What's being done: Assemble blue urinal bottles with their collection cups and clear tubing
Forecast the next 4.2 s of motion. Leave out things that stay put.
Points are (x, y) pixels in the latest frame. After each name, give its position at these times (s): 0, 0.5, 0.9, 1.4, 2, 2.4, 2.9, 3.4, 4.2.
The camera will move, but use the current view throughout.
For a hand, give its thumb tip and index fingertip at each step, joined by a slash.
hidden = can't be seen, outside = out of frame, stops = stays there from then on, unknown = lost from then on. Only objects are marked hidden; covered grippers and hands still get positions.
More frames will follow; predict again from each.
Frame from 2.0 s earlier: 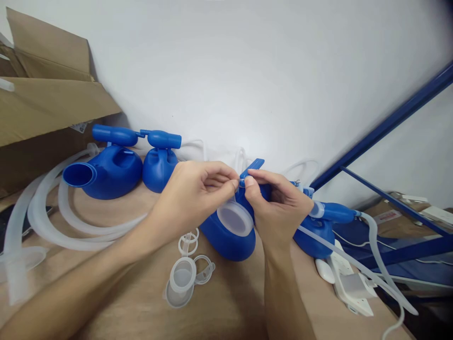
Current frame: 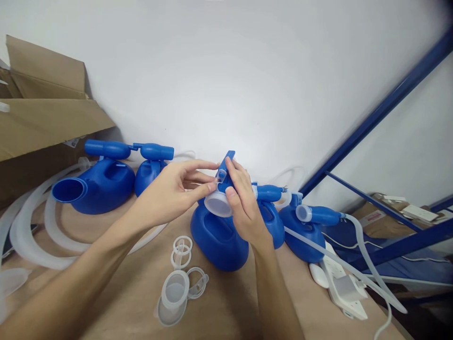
blue collection cup with clear lid: (225, 185) (223, 179) (228, 180) (229, 189) (231, 189) (227, 188) (208, 198) (164, 188) (211, 185)
blue urinal bottle with tube cap: (219, 241) (219, 241) (219, 241) (219, 241) (219, 241) (219, 241) (220, 238) (221, 234) (208, 226)
left hand: (222, 186)/(222, 168) (222, 192)/(214, 148) (222, 181)/(215, 163) (221, 195)/(223, 170) (231, 192)/(225, 158) (228, 183)/(223, 161) (209, 200)/(200, 183) (186, 176)/(180, 147) (214, 164)/(206, 146)
right hand: (225, 188)/(225, 156) (226, 184)/(227, 155) (219, 187)/(236, 154) (216, 200)/(228, 174) (218, 198)/(230, 174) (212, 194)/(225, 170) (228, 234)/(230, 220) (227, 229)/(227, 214) (200, 208)/(226, 156)

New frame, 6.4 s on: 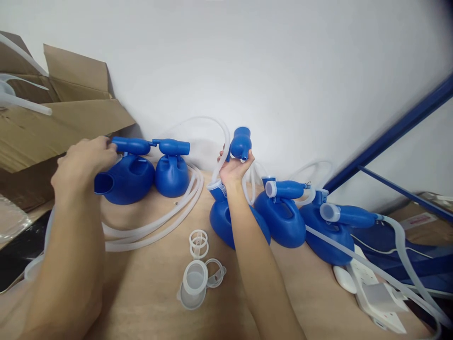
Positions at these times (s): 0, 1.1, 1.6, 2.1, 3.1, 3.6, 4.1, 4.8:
long clear tube: (145, 230) (145, 230) (139, 232) (130, 223) (89, 178) (126, 202) (102, 198) (82, 195)

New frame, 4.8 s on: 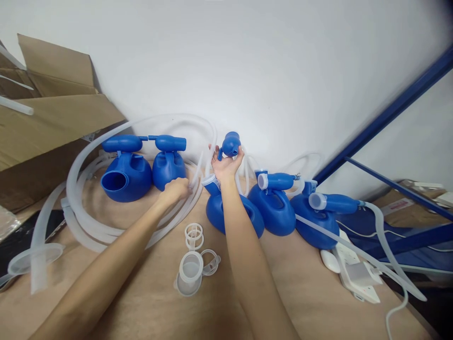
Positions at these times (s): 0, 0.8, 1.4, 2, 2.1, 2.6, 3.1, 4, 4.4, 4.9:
blue collection cup with clear lid: (231, 144) (231, 145) (246, 147) (281, 152) (280, 153) (276, 153) (278, 155) (275, 154) (270, 155) (272, 161)
long clear tube: (73, 194) (62, 205) (181, 215) (220, 158) (221, 158) (227, 153) (228, 155) (231, 155) (229, 156) (148, 220)
metal wire hose clamp: hidden hidden (215, 173) (222, 172) (221, 173) (220, 172) (224, 169) (229, 170) (227, 169) hidden
left hand: (193, 193)/(188, 188) (195, 204)/(190, 203) (224, 175)/(229, 172) (229, 172)/(230, 151) (231, 174)/(230, 152) (236, 173)/(225, 139) (238, 172)/(214, 161) (231, 166)/(223, 182) (235, 169)/(235, 153) (233, 181)/(231, 157)

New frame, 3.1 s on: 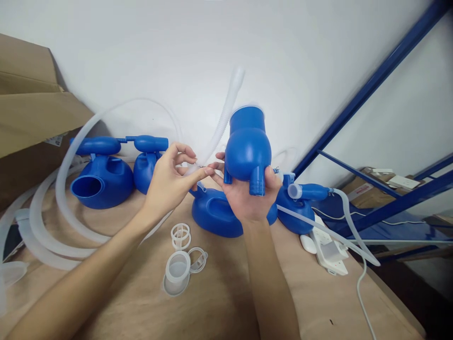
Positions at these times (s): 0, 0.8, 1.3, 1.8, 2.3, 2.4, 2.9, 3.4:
blue collection cup with clear lid: (248, 148) (247, 148) (243, 150) (247, 156) (246, 168) (246, 168) (258, 168) (255, 164)
long clear tube: (209, 153) (213, 153) (211, 154) (129, 225) (129, 226) (129, 226) (132, 233) (131, 225)
left hand: (215, 168)/(193, 159) (209, 163)/(204, 179) (214, 165)/(215, 150) (214, 177)/(212, 155) (220, 195)/(226, 171) (220, 196)/(227, 173) (211, 196)/(224, 188) (223, 189)/(224, 176)
right hand: (269, 161)/(232, 151) (256, 163)/(236, 155) (258, 161)/(234, 154) (258, 158)/(239, 157) (266, 172)/(237, 167) (265, 173)/(237, 168) (277, 172)/(251, 164) (274, 169)/(241, 160)

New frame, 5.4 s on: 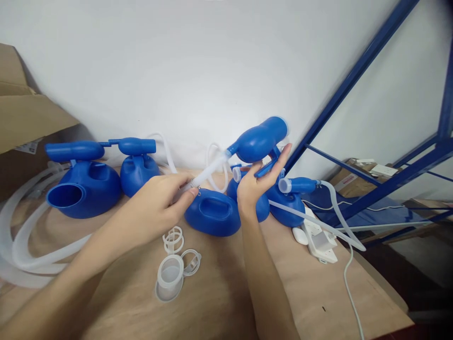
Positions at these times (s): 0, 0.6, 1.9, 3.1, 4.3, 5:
blue collection cup with clear lid: (259, 141) (247, 130) (242, 173) (250, 196) (247, 191) (259, 201)
long clear tube: (74, 247) (65, 256) (7, 262) (30, 246) (20, 152) (44, 155)
left hand: (201, 187)/(196, 197) (197, 170)/(194, 172) (180, 189)/(191, 176) (198, 189)/(170, 215) (184, 197)/(194, 193) (196, 207)/(199, 211)
right hand: (254, 160)/(291, 141) (261, 150)/(277, 135) (239, 192)/(254, 150) (238, 218)/(270, 184) (244, 216)/(264, 172) (244, 227)/(277, 182)

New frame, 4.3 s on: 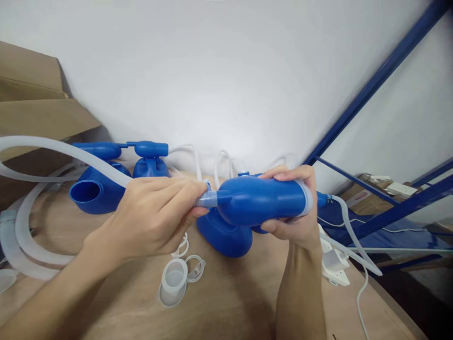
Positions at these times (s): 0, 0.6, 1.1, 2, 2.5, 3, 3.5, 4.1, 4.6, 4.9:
blue collection cup with clear lid: (260, 200) (273, 211) (306, 180) (289, 185) (287, 203) (288, 195) (272, 191) (273, 184) (272, 183) (259, 180)
long clear tube: (74, 152) (91, 155) (108, 120) (101, 146) (106, 163) (109, 164) (107, 186) (109, 175) stops
metal wire hose clamp: hidden hidden (209, 139) (194, 158) (190, 174) (197, 178) (213, 190) (217, 182) (215, 180) (210, 175)
left hand: (200, 201)/(210, 198) (211, 212)/(213, 216) unknown
right hand: (257, 225)/(278, 182) (256, 236)/(292, 193) (286, 201)/(333, 173) (269, 203)/(313, 184) (277, 213)/(297, 210) (273, 211)/(305, 198) (263, 207)/(293, 181) (266, 197)/(290, 174) (265, 196)/(290, 171) (261, 189)/(276, 169)

